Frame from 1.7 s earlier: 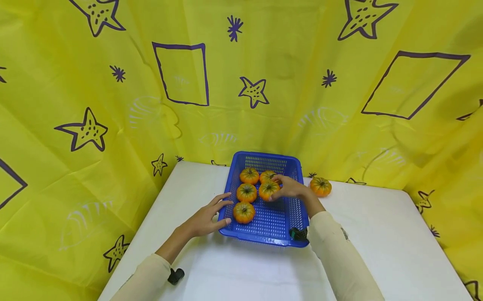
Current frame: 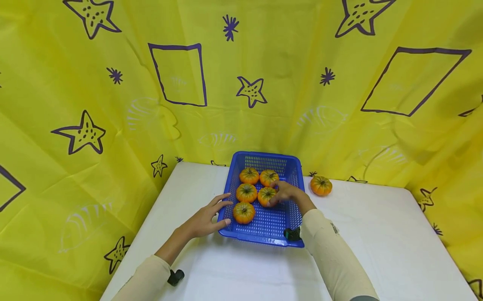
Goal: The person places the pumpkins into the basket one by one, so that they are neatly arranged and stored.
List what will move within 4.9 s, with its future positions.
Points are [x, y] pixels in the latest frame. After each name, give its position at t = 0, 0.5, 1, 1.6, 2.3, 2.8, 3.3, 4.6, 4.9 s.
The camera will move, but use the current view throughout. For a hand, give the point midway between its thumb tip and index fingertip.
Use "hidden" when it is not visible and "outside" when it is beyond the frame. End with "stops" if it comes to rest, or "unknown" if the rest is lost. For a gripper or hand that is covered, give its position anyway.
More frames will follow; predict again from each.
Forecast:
right hand: [273, 197] [273, 197] [274, 196] [274, 191] [286, 172] [309, 169] [325, 175] [328, 185] [327, 186]

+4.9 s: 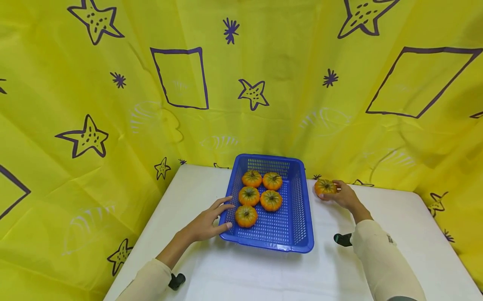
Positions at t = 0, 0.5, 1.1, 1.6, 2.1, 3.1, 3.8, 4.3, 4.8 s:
small orange pumpkin: [325, 189] [325, 189] [326, 190] [326, 191] [329, 190] [324, 172] [303, 167] [292, 171] [280, 177]
right hand: [332, 189] [332, 188] [332, 189] [332, 189] [335, 187] [330, 169] [309, 165] [295, 168] [284, 174]

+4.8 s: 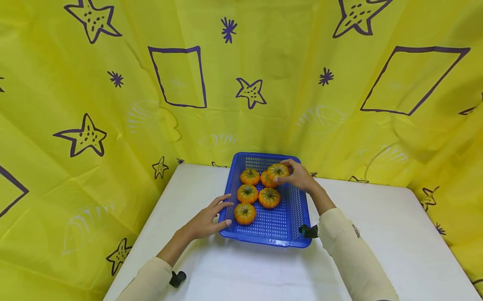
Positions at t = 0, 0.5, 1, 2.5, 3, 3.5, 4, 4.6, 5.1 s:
small orange pumpkin: [269, 198] [269, 198] [269, 198] [269, 204] [268, 204] [268, 207] [269, 208] [268, 212] [268, 216]
small orange pumpkin: [278, 174] [273, 180] [271, 182] [269, 186] [270, 185] [269, 188] [270, 188] [270, 191] [269, 194]
right hand: [282, 171] [277, 177] [274, 180] [272, 182] [273, 181] [272, 184] [274, 185] [274, 187] [274, 192]

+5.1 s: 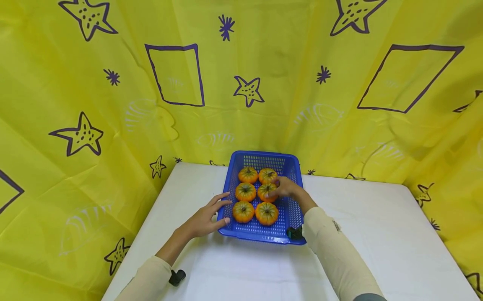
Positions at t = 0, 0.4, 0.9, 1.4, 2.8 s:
right hand: [272, 190] [272, 192] [274, 195] [274, 195] [282, 181]

